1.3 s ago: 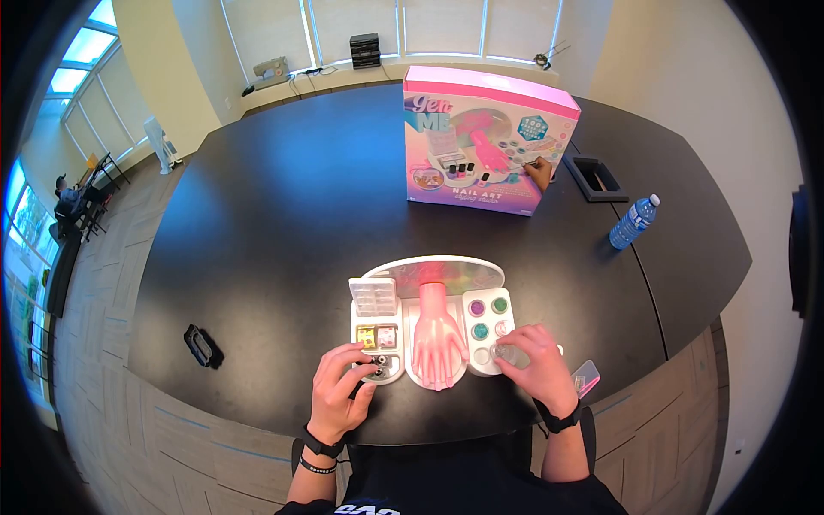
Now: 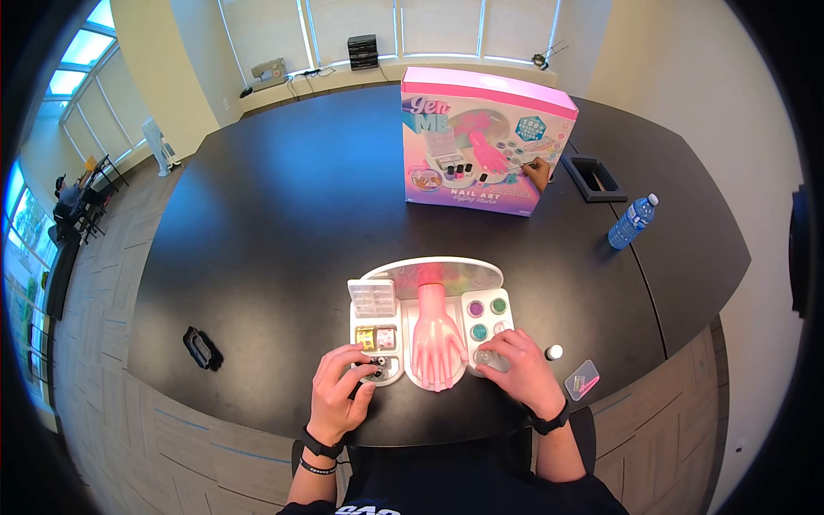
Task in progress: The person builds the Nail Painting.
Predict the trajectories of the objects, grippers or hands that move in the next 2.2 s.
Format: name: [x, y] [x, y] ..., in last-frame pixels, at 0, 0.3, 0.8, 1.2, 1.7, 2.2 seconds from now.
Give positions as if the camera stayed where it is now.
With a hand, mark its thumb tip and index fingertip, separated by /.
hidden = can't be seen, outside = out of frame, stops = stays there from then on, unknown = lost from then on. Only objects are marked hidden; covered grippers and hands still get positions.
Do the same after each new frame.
small white glitter jar: [554, 351] [554, 351] [554, 352] [555, 351] [552, 348] [519, 350]
right hand: [481, 365]/[484, 348] [495, 361]/[501, 343] [541, 358]/[546, 338] [551, 359]/[557, 343] [549, 354]/[557, 340] [518, 357]/[524, 341]

